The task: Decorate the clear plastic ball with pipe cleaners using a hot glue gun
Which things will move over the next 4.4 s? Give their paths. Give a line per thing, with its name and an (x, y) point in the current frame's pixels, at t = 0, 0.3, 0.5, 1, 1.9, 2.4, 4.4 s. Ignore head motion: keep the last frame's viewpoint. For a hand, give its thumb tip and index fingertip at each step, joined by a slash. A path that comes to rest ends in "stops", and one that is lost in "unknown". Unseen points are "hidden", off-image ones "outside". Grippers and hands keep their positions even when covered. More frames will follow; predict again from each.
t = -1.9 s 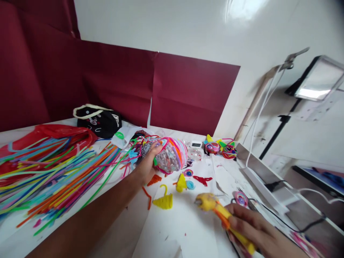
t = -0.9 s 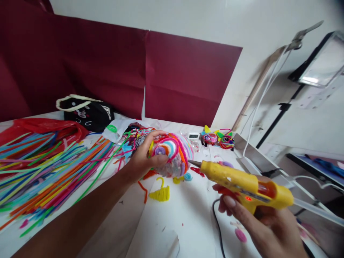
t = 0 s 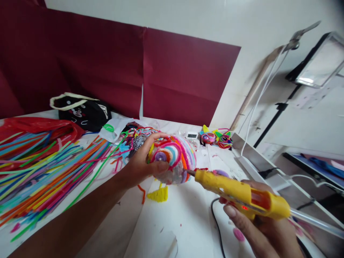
yellow hot glue gun: (239, 195) (240, 195) (241, 195) (242, 197) (250, 200) hidden (248, 208)
left hand: (169, 165)/(168, 137) (168, 164)/(167, 137) (168, 166)/(167, 138) (168, 166)/(167, 137) (167, 167)/(167, 137) (167, 168)/(167, 137) (170, 178)/(166, 136)
right hand: (228, 209)/(227, 191) (227, 209)/(228, 193) (227, 208)/(228, 192) (230, 208)/(231, 191) (232, 211)/(240, 192) unknown

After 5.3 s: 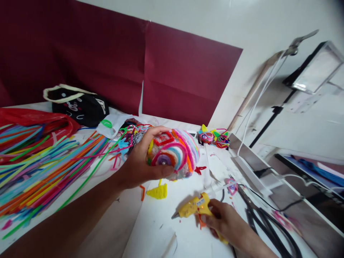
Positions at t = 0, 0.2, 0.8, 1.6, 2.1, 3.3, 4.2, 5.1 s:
clear plastic ball decorated with pipe cleaners: (174, 154) (175, 156) (178, 158) (176, 157) (173, 162) (183, 151) (187, 148) (190, 144)
left hand: (174, 171)/(168, 132) (175, 170)/(171, 134) (185, 173)/(175, 137) (177, 163)/(171, 136) (174, 153)/(176, 141) (194, 144)/(191, 134) (199, 140)/(193, 133) (202, 114)/(192, 129)
right hand: (200, 212)/(204, 214) (211, 198)/(209, 192) (195, 176)/(199, 176) (187, 169)/(196, 157) (183, 164)/(185, 146) (194, 157)/(191, 128) (197, 154)/(194, 129) (204, 145)/(200, 130)

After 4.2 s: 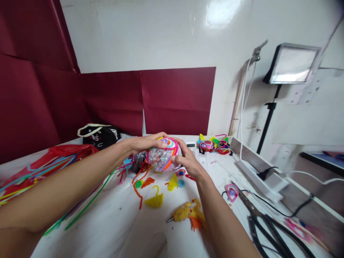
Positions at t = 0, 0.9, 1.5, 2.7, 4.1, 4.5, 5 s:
clear plastic ball decorated with pipe cleaners: (163, 155) (168, 151) (178, 144) (170, 145) (168, 141) stops
left hand: (169, 147)/(171, 142) (169, 126)/(172, 139) (160, 137)/(161, 136) (173, 151)/(164, 142) (165, 148)/(160, 139) stops
right hand: (171, 158)/(170, 139) (178, 150)/(177, 139) (190, 143)/(183, 137) (181, 146)/(180, 137) (169, 150)/(183, 136) stops

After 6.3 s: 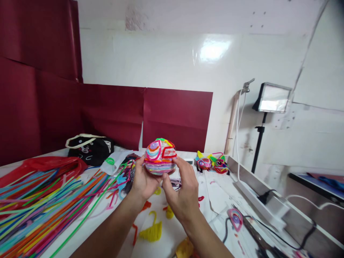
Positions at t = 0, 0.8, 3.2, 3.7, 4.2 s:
clear plastic ball decorated with pipe cleaners: (160, 157) (161, 164) hidden hidden (130, 203)
left hand: (147, 155)/(157, 150) (147, 158)/(159, 160) unknown

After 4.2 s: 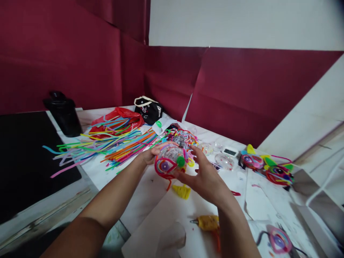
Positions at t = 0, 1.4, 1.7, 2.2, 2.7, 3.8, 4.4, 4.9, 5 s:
clear plastic ball decorated with pipe cleaners: (170, 161) (176, 166) (178, 163) (187, 151) (187, 150) (184, 143) stops
left hand: (171, 147)/(178, 147) (172, 162)/(183, 149) (173, 151)/(181, 144) (182, 160)/(181, 139) (187, 168)/(179, 136) (179, 149)/(179, 136) (175, 144)/(182, 140) (178, 145)/(182, 141) (178, 146)/(181, 142)
right hand: (175, 173)/(188, 147) (176, 164)/(188, 149) (179, 162)/(192, 147) (187, 150)/(206, 145) (186, 148)/(205, 147) (189, 155)/(206, 145) (196, 166)/(203, 152) (249, 202)/(245, 199) (261, 209)/(256, 206)

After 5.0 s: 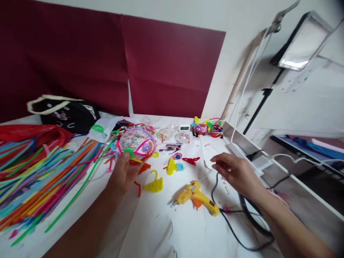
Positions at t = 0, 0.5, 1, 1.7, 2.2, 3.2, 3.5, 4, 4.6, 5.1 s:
clear plastic ball decorated with pipe cleaners: (137, 143) (136, 144) (136, 144) (141, 147) (139, 148) (141, 151) stops
yellow pipe cleaner triangle: (171, 166) (171, 166) (171, 166) (171, 168) (169, 166) (158, 131) stops
left hand: (129, 149)/(133, 142) (130, 150)/(133, 143) (129, 150)/(133, 143) (135, 155)/(138, 147) (133, 154)/(133, 143) (134, 158)/(135, 145) (134, 157)/(137, 145) (134, 156)/(136, 144) (134, 156)/(137, 144) (138, 157)/(138, 144)
right hand: (213, 165)/(210, 164) (203, 168)/(199, 169) (190, 169)/(184, 169) (173, 165)/(176, 164) (166, 160)/(168, 157) (156, 135)/(166, 133) (154, 135)/(164, 136) (154, 134)/(163, 136) stops

